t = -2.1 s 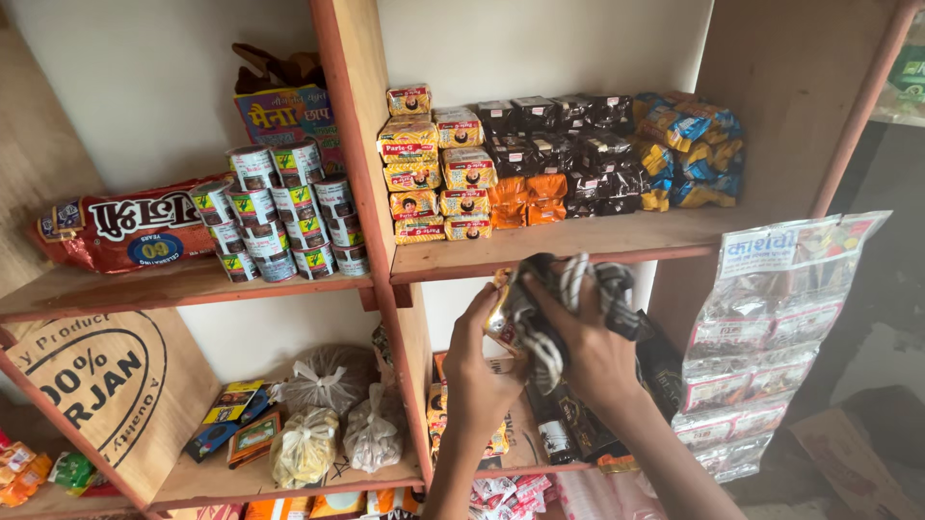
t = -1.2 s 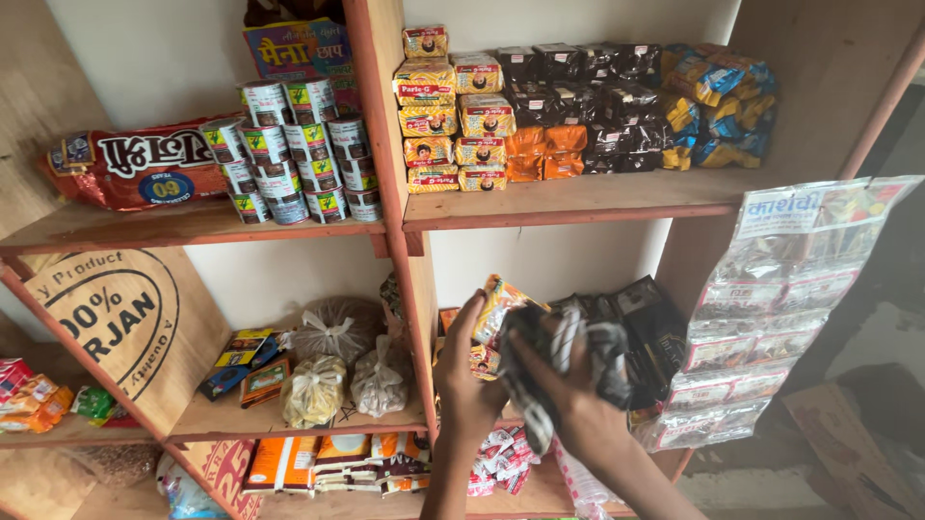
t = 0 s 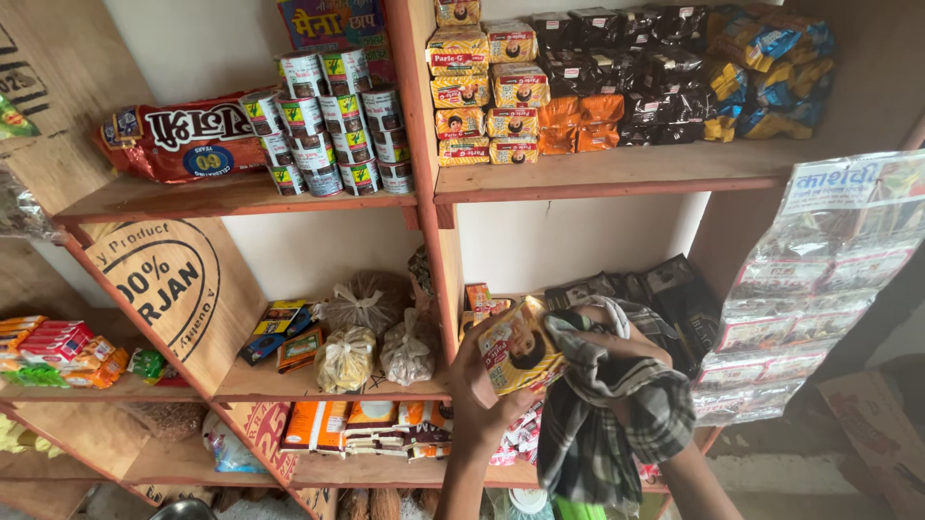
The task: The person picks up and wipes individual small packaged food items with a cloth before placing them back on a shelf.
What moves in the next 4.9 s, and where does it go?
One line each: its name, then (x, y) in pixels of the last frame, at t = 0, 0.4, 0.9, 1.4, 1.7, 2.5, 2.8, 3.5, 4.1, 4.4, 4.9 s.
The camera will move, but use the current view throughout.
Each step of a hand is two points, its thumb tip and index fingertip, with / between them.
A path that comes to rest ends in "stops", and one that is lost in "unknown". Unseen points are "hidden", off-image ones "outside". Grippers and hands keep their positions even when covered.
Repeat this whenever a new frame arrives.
black and white checked cloth: (614, 404) (591, 379) (567, 411) (589, 373) (591, 393) (609, 398) (603, 410) (588, 413) (592, 382) (584, 423) (573, 390)
yellow Parle-G biscuit packet: (516, 348) (527, 397) (495, 385) (516, 339) (538, 335) (539, 401) (525, 388) (534, 366) (532, 381) (536, 407) (559, 338)
left hand: (527, 392)/(503, 318) (523, 416)/(526, 362) (485, 382)/(512, 359) (498, 345)/(524, 330) (507, 345)/(546, 332) (522, 411)/(536, 359) (496, 386)/(520, 369) (524, 387)/(521, 348) (526, 380)/(517, 359) (507, 382)/(522, 402) (504, 384)/(507, 388)
right hand: (568, 367)/(565, 330) (568, 371)/(559, 317) (542, 432)/(521, 381) (564, 390)/(557, 333) (572, 411)/(553, 370) (583, 408)/(575, 363) (573, 417)/(559, 387) (565, 431)/(544, 391) (566, 407)/(561, 360) (560, 408)/(558, 406) (568, 339)/(584, 335)

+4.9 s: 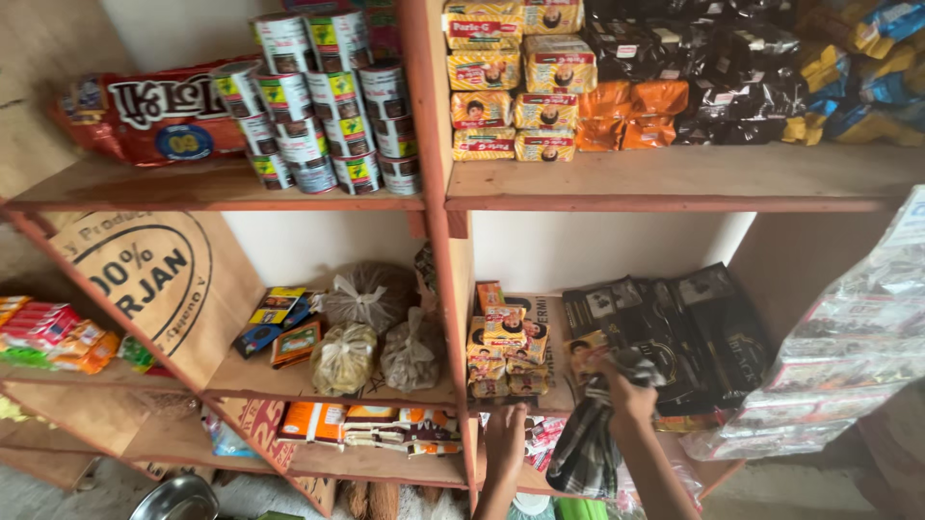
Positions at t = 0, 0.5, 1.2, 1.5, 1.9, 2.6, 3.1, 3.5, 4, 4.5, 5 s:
black and white checked cloth: (600, 419) (647, 387) (662, 167) (668, 170) (632, 307) (606, 411) (644, 387) (658, 419) (677, 411) (677, 388) (661, 383)
yellow Parle-G biscuit packet: (587, 357) (581, 377) stops
yellow Parle-G biscuit packet: (559, 65) (559, 65) (559, 65) (579, 71) (553, 297) (550, 330) (549, 355) (580, 353) (586, 345) (590, 385) (584, 402)
left hand: (520, 404)/(522, 407) (597, 376)/(598, 366) (622, 85)/(520, 82) (604, 87)/(545, 59) (586, 350)/(550, 273) (591, 426)/(551, 342) (572, 423)/(532, 333) (601, 411)/(556, 328) (615, 406)/(562, 330) (616, 433)/(573, 356) (623, 426)/(582, 344)
right hand: (599, 360)/(616, 356) (612, 361)/(627, 347) (636, 113)/(667, 93) (646, 112)/(676, 91) (603, 326)/(577, 274) (573, 410)/(560, 361) (577, 419)/(577, 369) (608, 425)/(609, 380) (633, 416)/(635, 362) (611, 433)/(633, 344) (622, 404)/(606, 343)

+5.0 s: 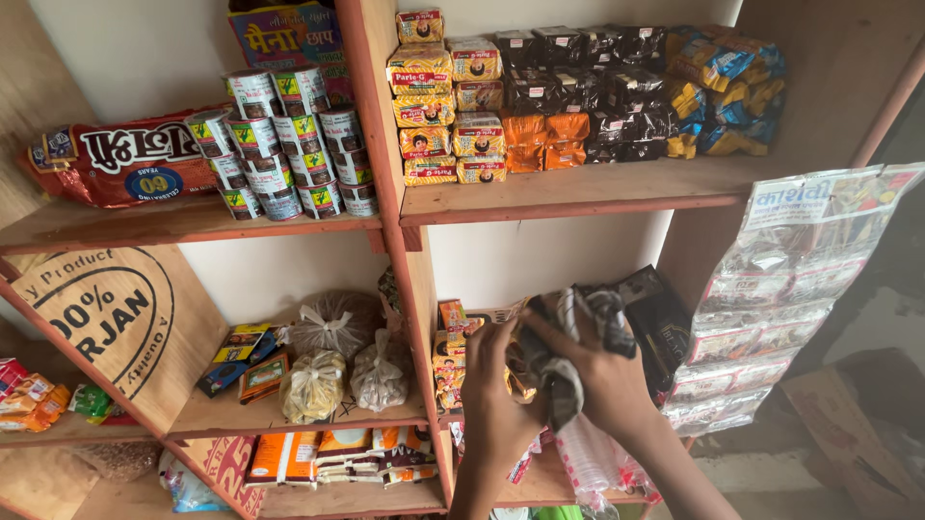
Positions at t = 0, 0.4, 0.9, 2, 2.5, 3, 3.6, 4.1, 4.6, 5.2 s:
black and white checked cloth: (571, 339) (600, 405) (572, 374) (567, 405) (567, 422) (566, 474) (561, 413) (586, 356) (524, 154) (512, 167)
yellow Parle-G biscuit packet: (517, 364) (534, 376) hidden (514, 390) (529, 398) (559, 373) (528, 369) stops
yellow Parle-G biscuit packet: (419, 69) (419, 69) (419, 69) (419, 69) (419, 69) (419, 69) (419, 69) (419, 69) (419, 69) (454, 59)
left hand: (550, 382)/(510, 317) (559, 418)/(543, 347) (560, 408)/(527, 350) (491, 367)/(526, 353) (517, 393)/(516, 354) (593, 383)/(553, 348) (536, 371)/(537, 385) (543, 322)/(550, 341) (471, 57)/(418, 20) (465, 89)/(429, 19)
right hand: (546, 363)/(527, 312) (572, 385)/(556, 332) (541, 407)/(527, 343) (538, 389)/(544, 356) (548, 382)/(544, 377) (601, 397)/(582, 391) (547, 373)/(552, 370) (559, 344)/(576, 329) (544, 117)/(541, 83) (533, 118)/(542, 79)

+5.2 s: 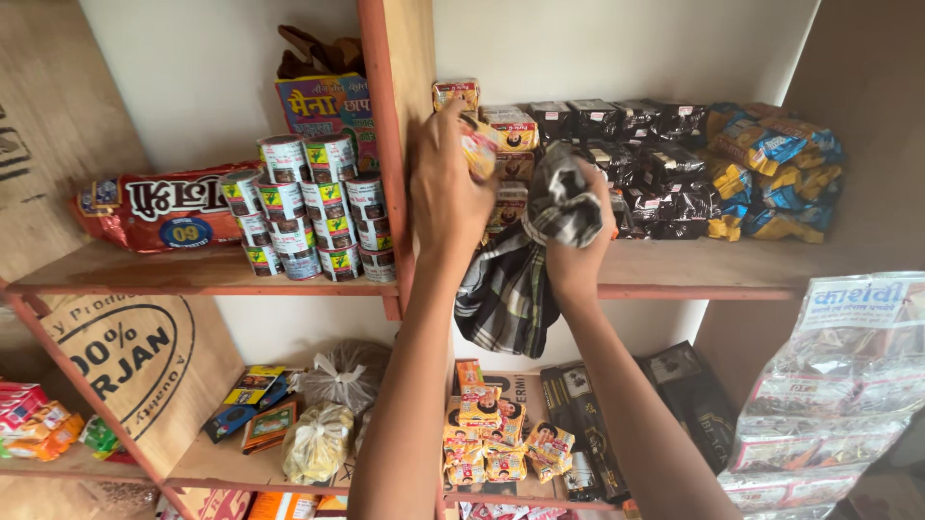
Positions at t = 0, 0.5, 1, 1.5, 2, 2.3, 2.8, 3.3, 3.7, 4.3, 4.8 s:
black and white checked cloth: (535, 246) (552, 273) (553, 340) (559, 393) (564, 469) (593, 427) (574, 481) (542, 437) (547, 456) (533, 486) (522, 494)
yellow Parle-G biscuit packet: (478, 146) (463, 270) (461, 330) (475, 361) (490, 404) (491, 436) (475, 427) (462, 442) (469, 446) (441, 422) (425, 451)
left hand: (490, 166)/(459, 101) (499, 299)/(446, 220) (502, 347)/(441, 281) (505, 381)/(457, 316) (524, 415)/(445, 359) (518, 448)/(459, 390) (506, 464)/(435, 362) (535, 463)/(483, 386) (517, 498)/(479, 372) (459, 468)/(436, 378) (416, 422)/(418, 392)
right hand: (559, 198)/(570, 161) (519, 272)/(516, 222) (518, 359)/(516, 304) (515, 404)/(530, 354) (519, 458)/(526, 417) (548, 423)/(562, 372) (578, 458)/(567, 439) (503, 477)/(495, 413) (520, 450)/(523, 402) (502, 484)/(505, 422) (496, 457)/(490, 418)

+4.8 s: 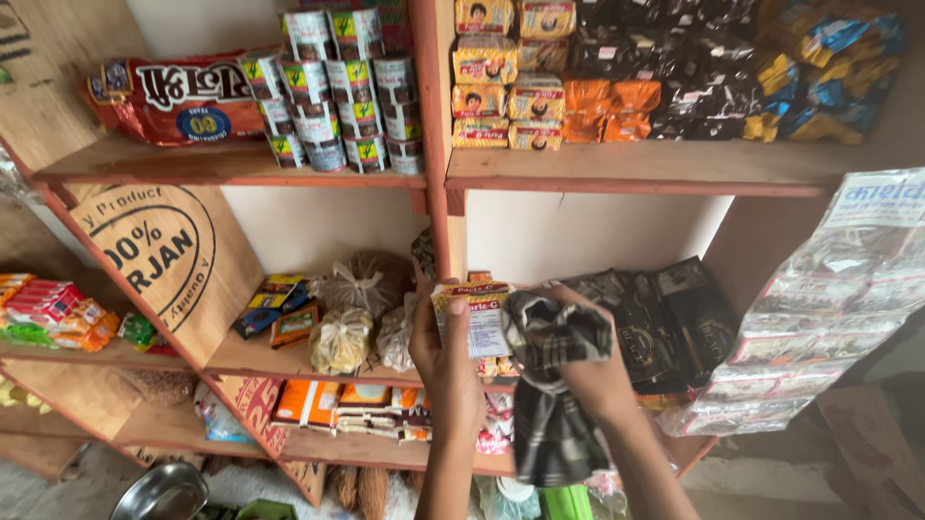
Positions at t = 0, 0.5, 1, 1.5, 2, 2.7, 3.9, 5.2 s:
black and white checked cloth: (556, 368) (540, 347) (612, 354) (588, 368) (607, 361) (579, 337) (586, 381) (559, 93)
yellow Parle-G biscuit packet: (476, 321) (471, 317) (514, 346) (518, 344) (534, 348) hidden (567, 323) (570, 333)
yellow Parle-G biscuit packet: (484, 61) (484, 61) (484, 61) (484, 61) (484, 61) (484, 61) (484, 61) (507, 44)
left hand: (460, 302)/(457, 278) (430, 302)/(453, 292) (497, 343)/(503, 310) (514, 343)/(518, 320) (521, 333)/(508, 309) (535, 361)/(524, 310) (560, 342)/(558, 321) (526, 55)/(487, 35)
right hand: (533, 336)/(527, 303) (540, 353)/(528, 302) (566, 350)/(559, 298) (568, 380)/(558, 323) (587, 358)/(592, 318) (553, 361)/(543, 320) (583, 347)/(589, 336) (552, 71)/(573, 17)

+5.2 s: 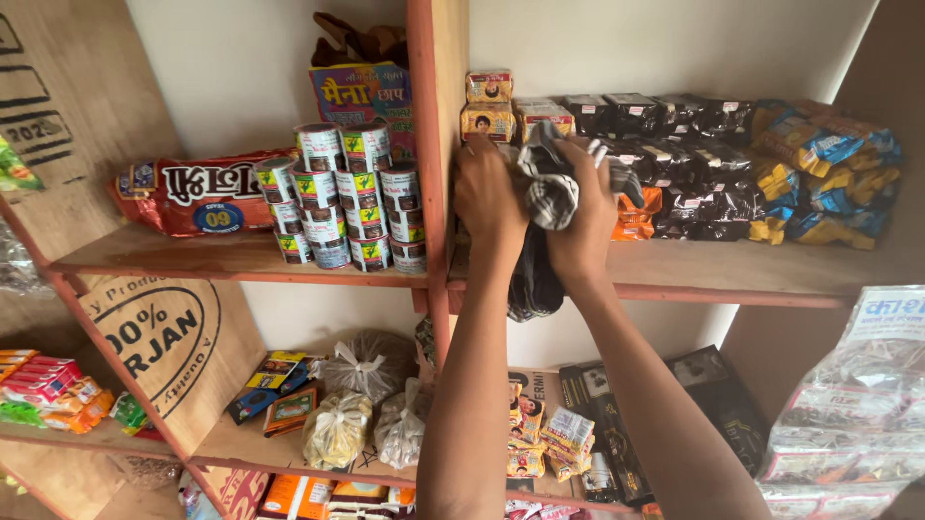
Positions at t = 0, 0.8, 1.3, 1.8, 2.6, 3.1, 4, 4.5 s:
black and white checked cloth: (552, 202) (576, 266) (567, 345) (609, 408) (600, 439) (609, 426) (603, 448) (578, 458)
yellow Parle-G biscuit packet: (504, 156) (510, 263) (517, 292) (519, 356) (508, 395) (534, 378) (531, 383) (516, 409)
left hand: (523, 164)/(487, 146) (557, 300)/(468, 209) (530, 333)/(468, 258) (547, 408)/(475, 317) (555, 436)/(494, 341) (582, 442)/(543, 337) (538, 400)/(535, 349) (500, 391)/(494, 348)
right hand: (545, 183)/(562, 140) (554, 284)/(541, 231) (555, 366)/(535, 309) (573, 416)/(582, 344) (551, 445)/(566, 386) (570, 430)/(585, 370) (573, 436)/(579, 381) (556, 414)/(545, 398)

